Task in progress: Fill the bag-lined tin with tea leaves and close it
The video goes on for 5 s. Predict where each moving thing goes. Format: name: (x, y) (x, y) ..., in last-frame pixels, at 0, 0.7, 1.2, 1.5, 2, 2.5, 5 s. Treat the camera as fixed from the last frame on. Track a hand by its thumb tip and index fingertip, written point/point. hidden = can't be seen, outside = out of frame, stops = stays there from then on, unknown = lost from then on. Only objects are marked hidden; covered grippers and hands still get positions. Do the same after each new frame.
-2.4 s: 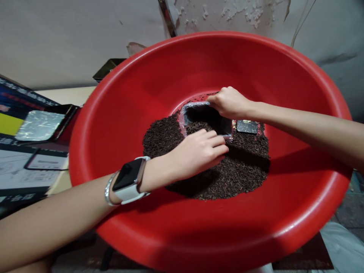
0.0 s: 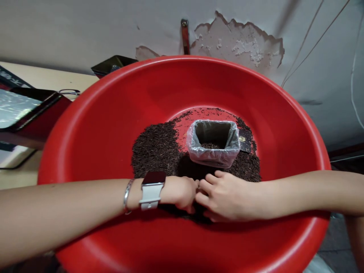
handful of dark tea leaves: hidden hidden (207, 160) (218, 129) hidden hidden hidden
right hand: (205, 210)/(200, 193) (212, 205)/(205, 183) (197, 171)/(197, 154) (211, 133)/(210, 122) (210, 197)/(199, 193) (248, 206)/(217, 176) (201, 214)/(195, 171)

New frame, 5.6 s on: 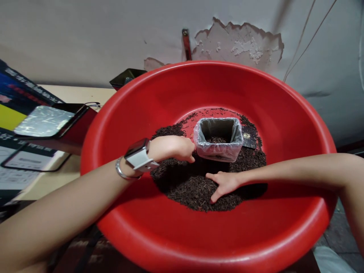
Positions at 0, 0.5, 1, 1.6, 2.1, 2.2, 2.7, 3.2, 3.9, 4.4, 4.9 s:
handful of dark tea leaves: hidden (206, 146) (218, 125) hidden hidden hidden (204, 189) (220, 112) hidden hidden hidden
right hand: (210, 208)/(204, 176) (203, 160)/(193, 143) (214, 130)/(208, 115) (216, 214)/(196, 180) unknown

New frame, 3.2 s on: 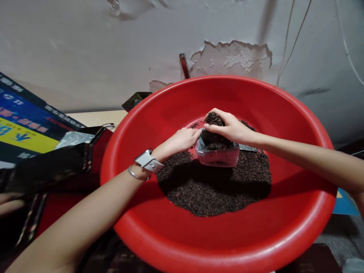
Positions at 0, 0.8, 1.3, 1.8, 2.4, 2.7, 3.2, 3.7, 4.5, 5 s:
handful of dark tea leaves: (214, 121) hidden hidden hidden (215, 183) (212, 130) hidden hidden (216, 131) hidden
right hand: (204, 128)/(207, 125) (228, 117)/(228, 117) unknown

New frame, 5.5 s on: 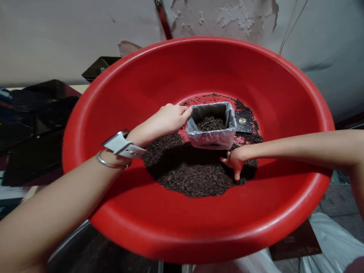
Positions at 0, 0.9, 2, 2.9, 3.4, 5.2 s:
handful of dark tea leaves: hidden hidden hidden (212, 179) (197, 167) (197, 178)
right hand: (238, 184)/(217, 162) (225, 182)/(215, 166) (197, 141)/(188, 135) (218, 197)/(205, 173) (201, 187)/(185, 168) (198, 196)/(191, 170)

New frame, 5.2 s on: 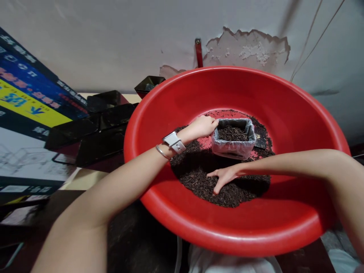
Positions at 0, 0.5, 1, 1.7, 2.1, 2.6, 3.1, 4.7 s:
clear plastic liner bag: (233, 139) (233, 139) (233, 139) (233, 139) (233, 139) (233, 139) (233, 139) (234, 126)
handful of dark tea leaves: (213, 183) (233, 189) (252, 159) hidden hidden hidden hidden hidden
left hand: (217, 122)/(213, 131) (219, 121)/(212, 132) (292, 209)/(279, 186) (293, 239)/(314, 223) (293, 234)/(314, 220) (295, 235)/(312, 224) (259, 122)/(256, 126) (226, 116)/(217, 118)
right hand: (215, 198)/(206, 175) (242, 208)/(221, 182) (257, 175)/(239, 164) (221, 145)/(216, 140) (254, 202)/(230, 170) (242, 194)/(226, 167) unknown

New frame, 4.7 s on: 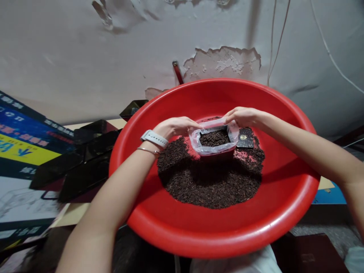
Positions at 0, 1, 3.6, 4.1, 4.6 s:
clear plastic liner bag: (214, 136) (209, 120) (217, 136) (224, 137) (227, 140)
left hand: (204, 129)/(197, 131) (169, 109)/(163, 116) (215, 138)/(212, 128) (220, 140)/(225, 140) (226, 139)/(225, 143)
right hand: (221, 124)/(224, 123) (230, 102)/(231, 94) (222, 130)/(226, 134) (232, 116)/(234, 122) unknown

